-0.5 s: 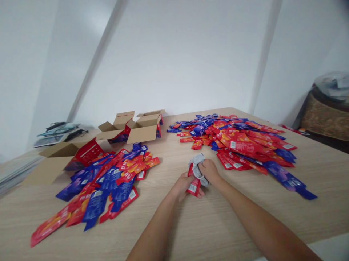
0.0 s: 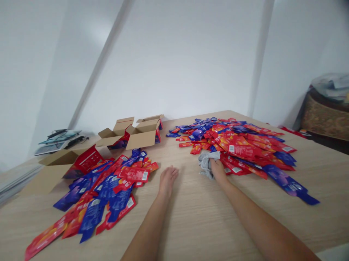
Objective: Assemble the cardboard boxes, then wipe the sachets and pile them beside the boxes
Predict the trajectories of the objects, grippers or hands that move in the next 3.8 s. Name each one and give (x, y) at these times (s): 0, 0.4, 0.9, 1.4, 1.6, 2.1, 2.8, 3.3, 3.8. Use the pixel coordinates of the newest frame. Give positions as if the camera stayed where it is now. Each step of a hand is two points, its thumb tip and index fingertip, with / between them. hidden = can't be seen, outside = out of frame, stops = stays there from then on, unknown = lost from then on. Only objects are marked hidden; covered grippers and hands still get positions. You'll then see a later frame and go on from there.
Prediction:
grey wiping cloth: (207, 162) (206, 162) (193, 171) (201, 170) (207, 161) (185, 185) (203, 169) (200, 171) (200, 173)
red sachet: (135, 175) (158, 192) stops
red sachet: (197, 149) (199, 147) (199, 162) (187, 174) (187, 174) (196, 172) (196, 181) (146, 162) hidden
left hand: (171, 166)/(170, 165) (199, 154)/(196, 146) (192, 169)/(192, 167) (184, 175)/(184, 172) (183, 180)/(182, 170) (185, 182)/(187, 175) (190, 180)/(189, 179) (160, 167)/(160, 168) (168, 173)/(169, 167)
right hand: (210, 156)/(207, 160) (208, 158)/(212, 151) (198, 170)/(193, 157) (207, 167)/(200, 160) (212, 162)/(206, 152) (188, 183)/(180, 172) (208, 167)/(203, 162) (206, 167)/(200, 162) (204, 170)/(199, 163)

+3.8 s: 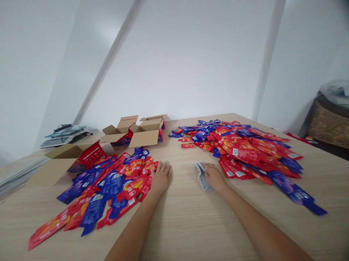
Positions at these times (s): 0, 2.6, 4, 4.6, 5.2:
grey wiping cloth: (202, 175) (184, 177) (194, 168) (203, 163) (205, 163)
red sachet: hidden (195, 173) (188, 178) (187, 173) (142, 161)
left hand: (170, 173)/(171, 167) (189, 172)/(189, 173) (187, 180)/(186, 177) (184, 174)/(182, 172) (180, 167)/(175, 163)
right hand: (206, 172)/(201, 165) (193, 184)/(183, 170) (199, 178)/(191, 168) (206, 173)/(200, 166) (209, 171)/(203, 162)

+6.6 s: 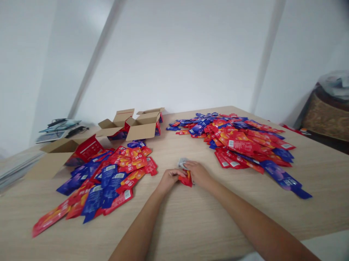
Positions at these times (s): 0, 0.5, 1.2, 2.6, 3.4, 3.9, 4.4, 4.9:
grey wiping cloth: (184, 164) (192, 161) (200, 166) hidden (198, 166) (197, 161) (200, 156) (199, 154)
red sachet: (185, 178) (188, 171) (184, 167) (190, 170) (183, 172) (123, 160) stops
left hand: (184, 177)/(185, 178) (190, 180)/(187, 164) (186, 176)/(184, 161) (186, 176)/(185, 165) (177, 174)/(178, 170) (173, 160)/(173, 159) (201, 143)/(199, 135) (198, 133)/(196, 122)
right hand: (190, 171)/(182, 165) (197, 164)/(189, 156) (204, 162)/(197, 160) unknown

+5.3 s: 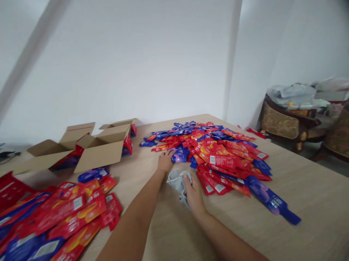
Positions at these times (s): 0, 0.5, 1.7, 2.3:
grey wiping cloth: (179, 184) (186, 186) (179, 193) (164, 209)
bunch of blue and red sachets: (179, 154) (165, 201) (146, 205) (146, 205)
blue sachet: hidden hidden (173, 238) (165, 233)
left hand: (172, 160)/(176, 150) (158, 214)/(158, 191) (153, 233)/(168, 218) (158, 219)/(153, 201)
right hand: (185, 176)/(181, 178) (193, 179)/(188, 178) (183, 184)/(180, 183) (163, 209)/(163, 203)

